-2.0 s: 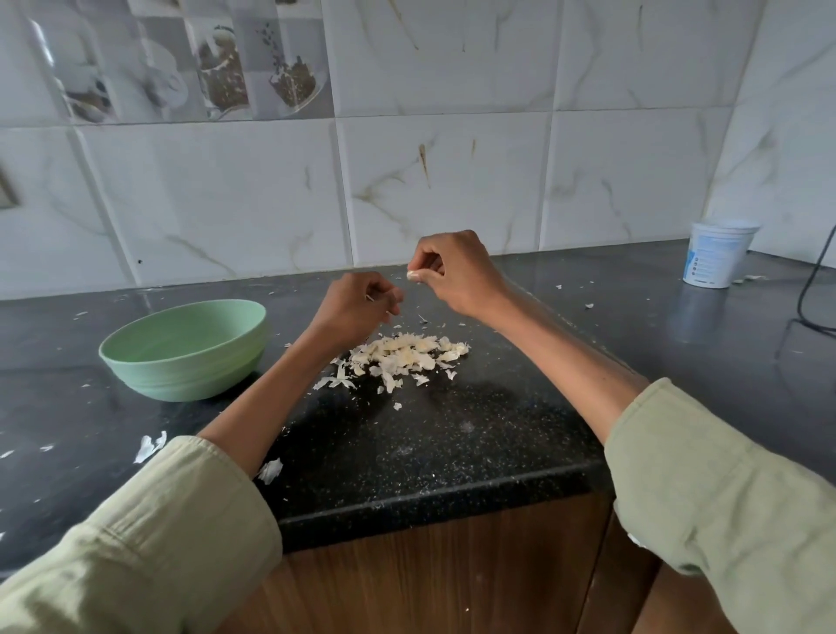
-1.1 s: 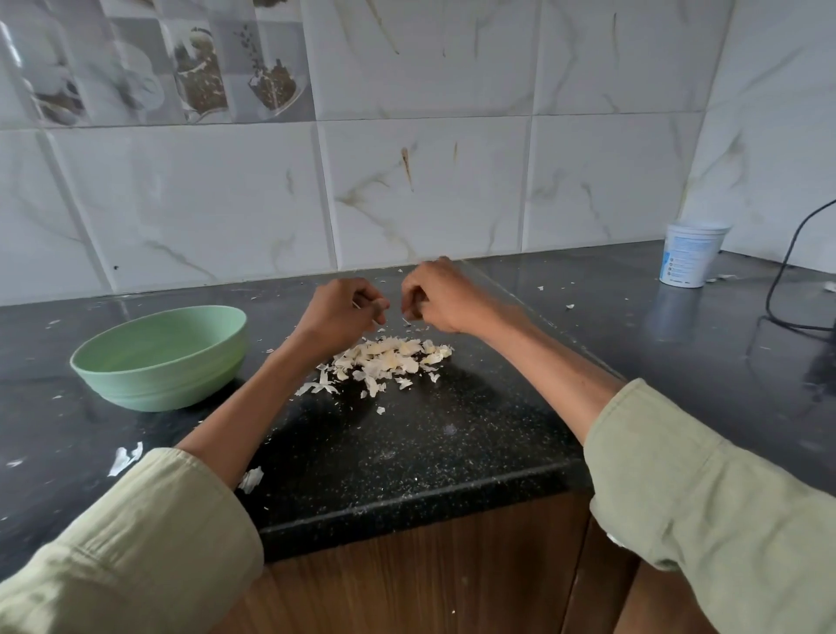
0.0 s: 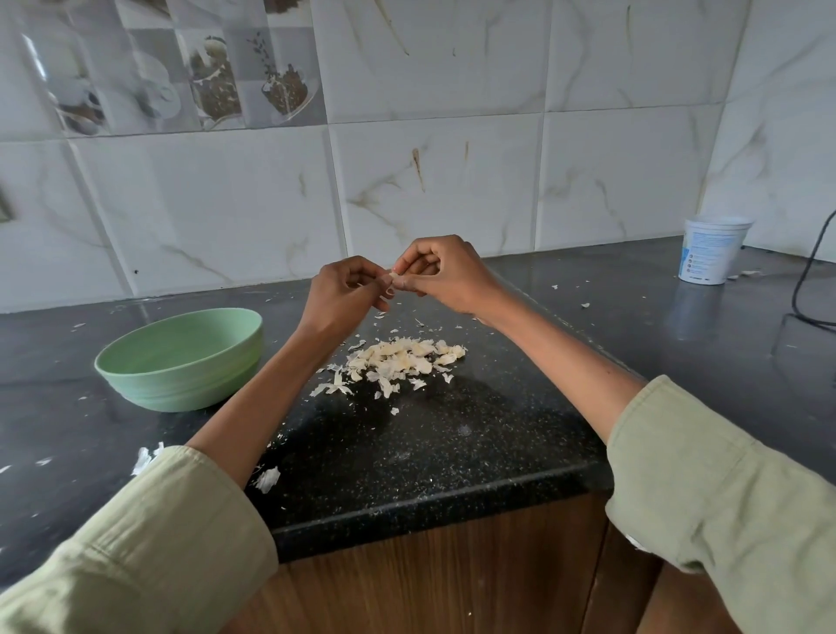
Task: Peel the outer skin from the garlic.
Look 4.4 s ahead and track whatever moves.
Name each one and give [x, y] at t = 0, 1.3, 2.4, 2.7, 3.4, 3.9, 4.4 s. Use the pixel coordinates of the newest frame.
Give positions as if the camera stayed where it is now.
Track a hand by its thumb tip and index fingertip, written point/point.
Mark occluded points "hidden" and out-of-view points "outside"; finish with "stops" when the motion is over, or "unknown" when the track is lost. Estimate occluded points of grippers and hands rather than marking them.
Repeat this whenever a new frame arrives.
left hand: [386, 278]/[386, 282] [380, 279]/[393, 286] [400, 288]/[394, 288] [397, 281]/[392, 281] [397, 285]/[395, 282] [391, 273]/[389, 276] [397, 281]/[392, 277]
right hand: [396, 285]/[400, 276] [407, 274]/[408, 271] [401, 285]/[408, 286] [397, 281]/[404, 281] [408, 285]/[408, 285] [408, 280]/[411, 291] [406, 287]/[410, 276]

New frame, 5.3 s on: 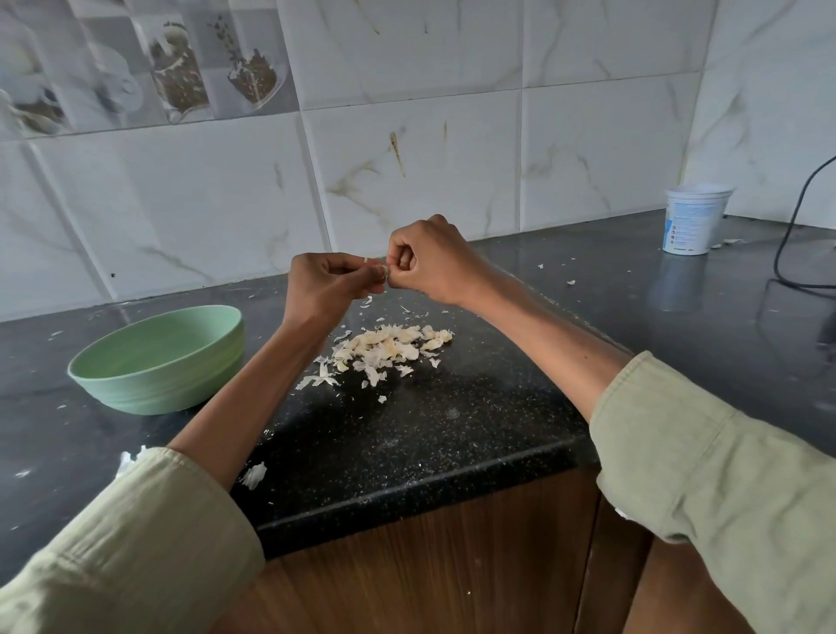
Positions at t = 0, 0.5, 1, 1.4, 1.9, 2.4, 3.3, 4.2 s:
small garlic clove: [385, 271] [377, 262] [372, 261] [372, 265] [361, 269] [373, 258] [376, 257] [362, 264]
left hand: [382, 270]/[376, 270] [370, 264]/[369, 271] [369, 257]/[373, 275] [366, 246]/[375, 275] [350, 272]/[357, 272] [351, 275]/[365, 265] [379, 258]/[370, 261] [352, 252]/[355, 267]
right hand: [392, 276]/[395, 277] [386, 257]/[406, 280] [378, 267]/[387, 260] [376, 269]/[383, 262] [366, 270]/[376, 265] [386, 262]/[384, 250] [386, 256]/[385, 251] [362, 270]/[376, 254]

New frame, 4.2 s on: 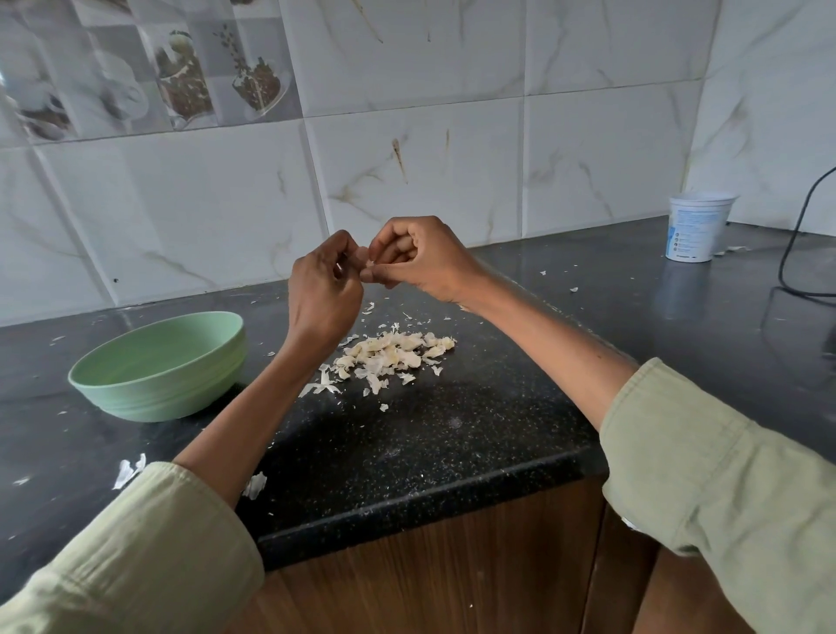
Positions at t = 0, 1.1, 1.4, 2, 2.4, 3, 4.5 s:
small garlic clove: [364, 271] [383, 263] [378, 261] [370, 257] [369, 255] [368, 262] [359, 250]
left hand: [355, 259]/[357, 275] [376, 261]/[375, 265] [370, 257]/[368, 270] [371, 256]/[370, 271] [371, 257]/[375, 266] [370, 260]/[372, 272] [353, 259]/[356, 250]
right hand: [365, 277]/[379, 261] [380, 269]/[390, 258] [382, 266]/[382, 249] [385, 265]/[376, 249] [375, 269]/[373, 245] [381, 269]/[375, 256] [386, 235]/[386, 264]

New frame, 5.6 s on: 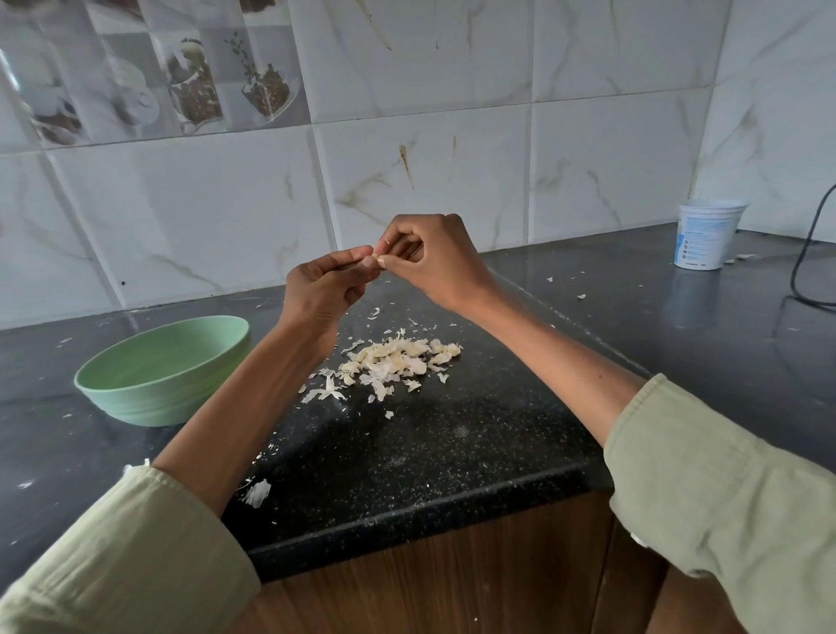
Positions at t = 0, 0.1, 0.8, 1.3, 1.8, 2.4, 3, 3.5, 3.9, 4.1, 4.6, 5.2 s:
small garlic clove: hidden hidden hidden hidden hidden hidden hidden hidden hidden hidden [360, 356] [377, 293]
left hand: [373, 266]/[371, 257] [373, 267]/[373, 258] [377, 264]/[368, 252] [375, 262]/[364, 253] [380, 270]/[370, 248] [376, 264]/[373, 240] [373, 258]/[378, 243] [314, 258]/[320, 275] [230, 293]/[231, 296] [227, 296]/[232, 297] [326, 283]/[343, 296] [379, 304]/[372, 300]
right hand: [384, 260]/[384, 257] [382, 262]/[385, 259] [384, 259]/[385, 258] [388, 260]/[390, 262] [390, 264]/[397, 263] [393, 254]/[394, 263] [389, 263]/[391, 269] [401, 306]/[425, 320] [396, 320]/[388, 319] [386, 324]/[384, 322] [363, 357]/[360, 351] [382, 297]/[382, 287]

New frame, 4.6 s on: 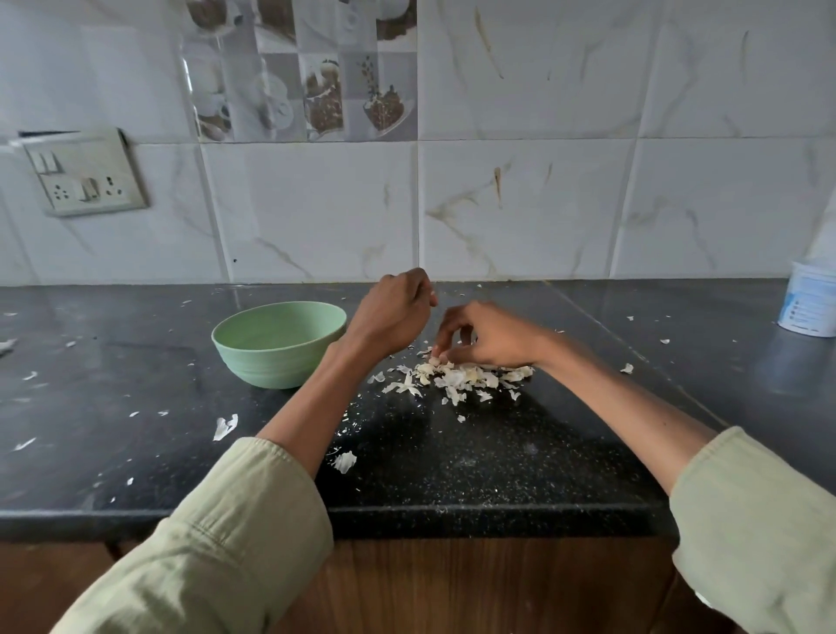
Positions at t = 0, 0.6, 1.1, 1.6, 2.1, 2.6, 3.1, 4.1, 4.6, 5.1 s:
small garlic clove: [435, 359] [461, 304] [463, 304] [468, 305] [488, 342] [495, 344] [496, 349] [469, 300] [469, 295] [466, 293]
left hand: [416, 288]/[429, 302] [462, 315]/[454, 310] [463, 316]/[457, 313] [456, 308]/[457, 306] [444, 316]/[451, 319] [445, 321]/[455, 323] [449, 322]/[458, 325] [467, 299]/[459, 307] stops
right hand: [438, 361]/[435, 356] [465, 309]/[465, 300] [464, 308]/[469, 299] [471, 313]/[477, 301] [492, 350]/[494, 339] [499, 351]/[500, 344] [502, 352]/[498, 346] [475, 303]/[478, 294] [473, 301]/[476, 291] [474, 297]/[471, 292]

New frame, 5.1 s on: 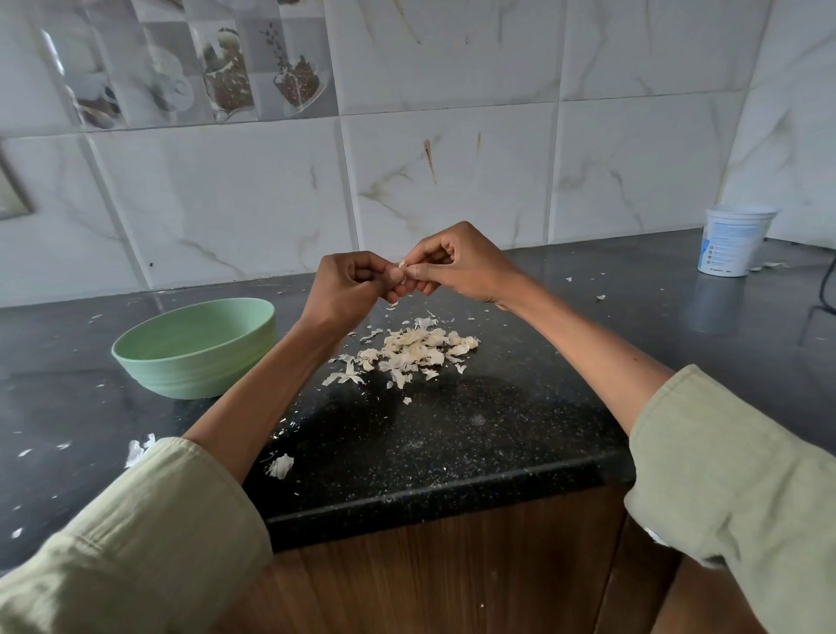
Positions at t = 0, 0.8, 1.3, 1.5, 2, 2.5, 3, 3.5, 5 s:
left hand: [398, 277]/[397, 282] [409, 281]/[394, 302] [396, 270]/[399, 275] [390, 263]/[396, 269] [371, 280]/[385, 271] [376, 277]/[388, 281] [408, 289]/[393, 276] [397, 276]/[395, 285] [381, 272]/[399, 277]

